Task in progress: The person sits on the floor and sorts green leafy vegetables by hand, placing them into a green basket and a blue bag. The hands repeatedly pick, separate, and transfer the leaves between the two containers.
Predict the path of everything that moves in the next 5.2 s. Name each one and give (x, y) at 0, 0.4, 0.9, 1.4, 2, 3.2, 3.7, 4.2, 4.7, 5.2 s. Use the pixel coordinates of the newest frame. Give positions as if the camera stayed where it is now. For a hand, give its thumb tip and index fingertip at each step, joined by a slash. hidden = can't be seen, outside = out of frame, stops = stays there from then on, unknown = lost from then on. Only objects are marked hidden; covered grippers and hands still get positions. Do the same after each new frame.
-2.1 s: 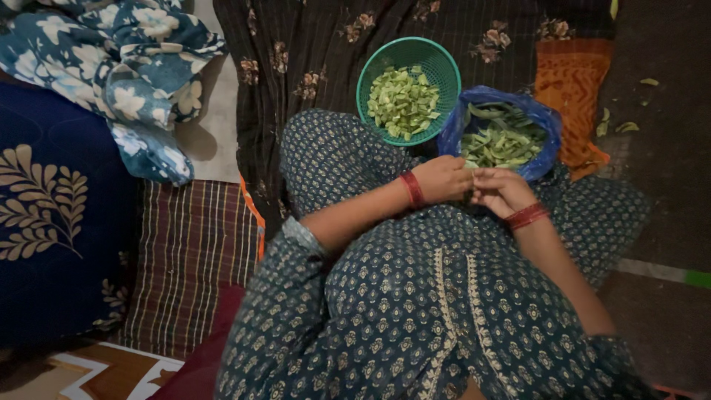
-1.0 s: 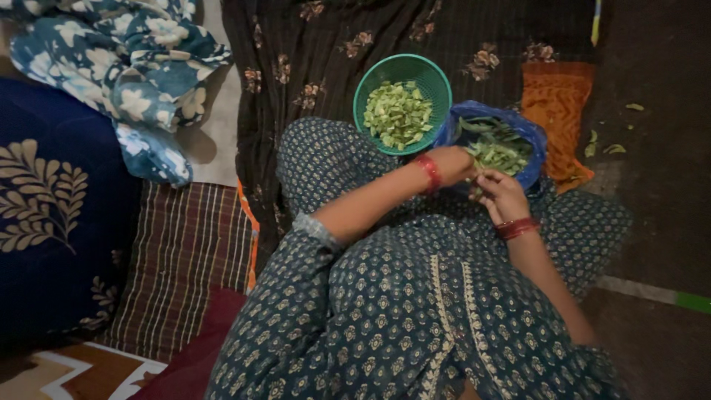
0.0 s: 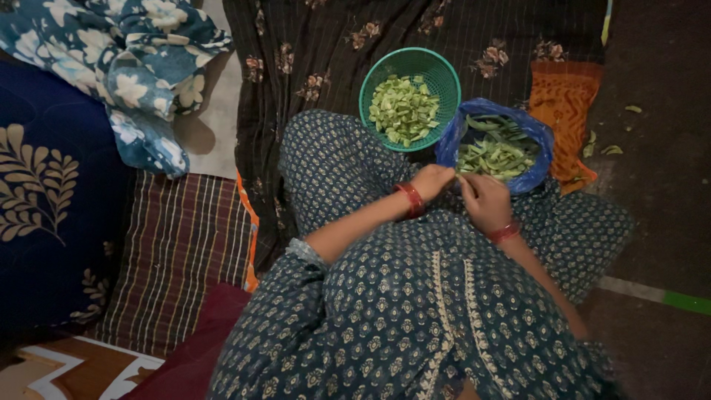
green bean pod: (458, 176) (464, 174) (462, 178) (465, 176) (465, 172) (460, 188) (452, 178) (423, 137) hidden hidden
left hand: (453, 172)/(450, 188) (452, 161)/(458, 169) (462, 176)/(458, 190) (447, 156)/(454, 162) (460, 168)/(454, 183) (457, 190)/(451, 196) (446, 167)/(452, 178) (421, 129)/(431, 134) (417, 114)/(417, 101) (454, 137)/(461, 123)
right hand: (462, 181)/(463, 175) (469, 181)/(469, 175) (465, 182)/(467, 184) (471, 180)/(468, 176) (467, 173)/(470, 175) (463, 195)/(463, 189) (457, 186)/(459, 182) (515, 166)/(514, 160) (486, 138)/(489, 138) (490, 154)/(490, 146)

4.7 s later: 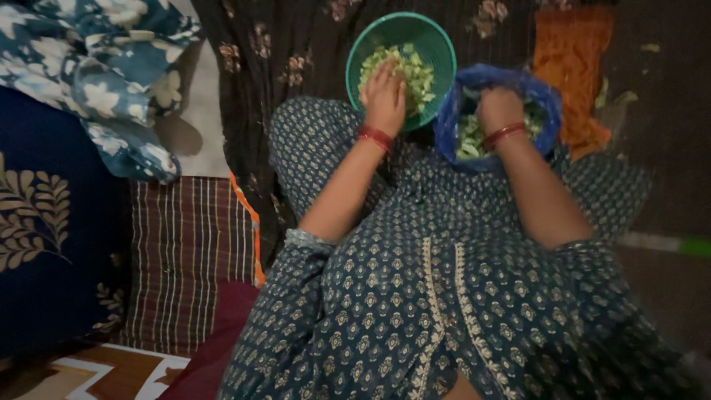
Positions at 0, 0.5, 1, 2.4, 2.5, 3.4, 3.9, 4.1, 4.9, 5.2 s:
green bean pod: hidden (477, 115) (458, 145) hidden hidden (472, 151) (482, 146) (481, 146) (487, 144) (490, 143)
left hand: (402, 83)/(401, 69) (442, 107)/(450, 90) (457, 148)/(458, 146) (572, 120)/(623, 64) (570, 150)/(617, 102) (465, 157)/(462, 154) (478, 145)/(476, 150) (474, 141)/(471, 149) (580, 167)/(615, 101) (489, 142)/(489, 133)
right hand: (482, 100)/(485, 100) (483, 121)/(484, 112) (463, 148)/(463, 142) (518, 137)/(522, 121) (537, 135)/(531, 115) (481, 160)/(471, 149) (490, 157)/(482, 146) (503, 142)/(503, 137) (508, 145)/(503, 127) (487, 152)/(490, 140)

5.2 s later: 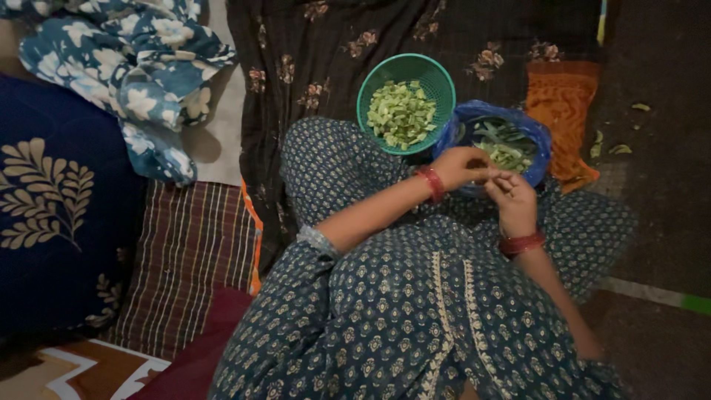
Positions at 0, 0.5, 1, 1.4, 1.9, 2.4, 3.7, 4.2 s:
green bean pod: (492, 176) (479, 178) (484, 174) (478, 166) (474, 166) (466, 170) (468, 174) (458, 175)
left hand: (492, 174)/(491, 166) (476, 174)/(477, 171) (478, 169)/(478, 164) (464, 161)/(470, 154) (465, 166)/(467, 158) (466, 178)/(465, 172) (460, 171)/(457, 165) (453, 180)/(452, 177)
right hand: (490, 183)/(492, 173) (482, 181)/(481, 176) (495, 167)/(487, 168) (494, 163)/(485, 155) (475, 172)/(475, 155) (467, 176)/(472, 166) (462, 177)/(461, 168) (461, 182)/(463, 176)

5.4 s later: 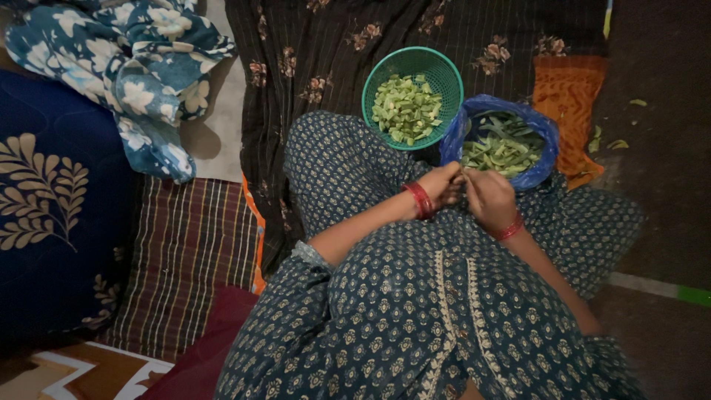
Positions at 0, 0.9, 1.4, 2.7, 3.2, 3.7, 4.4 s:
green bean pod: (462, 174) (466, 173) (473, 166) (503, 175) (480, 182) (471, 178) (466, 162)
left hand: (459, 165)/(457, 181) (458, 164)/(469, 176) (466, 156)/(475, 163) (513, 171)/(510, 159) (477, 185)/(472, 183) (468, 172)/(468, 187) (458, 144)/(469, 159)
right hand: (469, 180)/(467, 169) (504, 155)/(501, 151) (502, 153)/(498, 149) (495, 178)/(501, 159) (484, 187)/(482, 179) (474, 186)/(478, 184) (493, 161)/(500, 155)

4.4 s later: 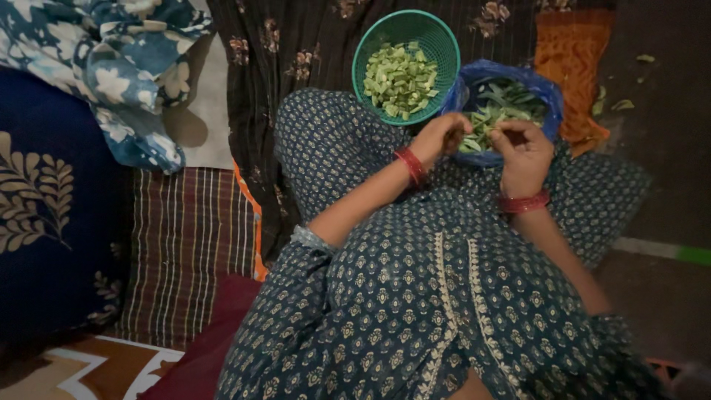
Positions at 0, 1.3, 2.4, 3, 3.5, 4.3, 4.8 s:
green bean pod: (464, 133) (461, 152) hidden hidden hidden hidden hidden
green bean pod: hidden hidden hidden (490, 106) (474, 133) (478, 119) (477, 135)
left hand: (456, 115)/(467, 130) (460, 152)/(456, 157) (408, 79)/(414, 66) (472, 102)/(475, 91) (471, 133)/(469, 131) (466, 116)/(473, 125) (470, 140)/(466, 135)
right hand: (493, 132)/(501, 125) (464, 164)/(467, 160) (493, 104)/(499, 97) (495, 110)/(505, 103) (481, 133)/(481, 131) (511, 109)/(516, 105) (485, 126)/(487, 120)

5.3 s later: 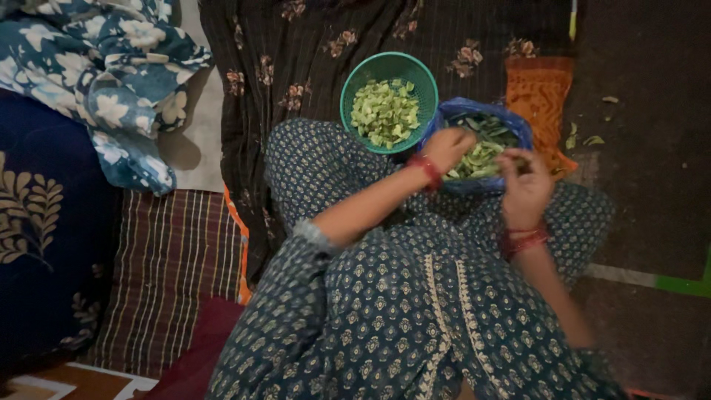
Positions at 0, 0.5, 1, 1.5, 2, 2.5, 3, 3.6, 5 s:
green bean pod: (515, 164) (501, 167) (460, 170) (456, 176) (396, 127) (455, 182) (450, 174) (446, 173) hidden
left hand: (472, 139)/(470, 142) (495, 171)/(496, 161) (448, 159)/(451, 164) (456, 177)/(446, 195) (400, 121)/(404, 136) (450, 183)/(448, 195) (441, 167)/(432, 185) (438, 167)/(453, 166) (426, 153)/(430, 149)
right hand: (502, 160)/(505, 153) (496, 166)/(495, 160) (468, 170)/(468, 166) (459, 182)/(459, 173) (464, 178)/(468, 177) (455, 188)/(455, 183) (455, 179)/(459, 176) (455, 179)/(457, 172) (478, 127)/(483, 123)

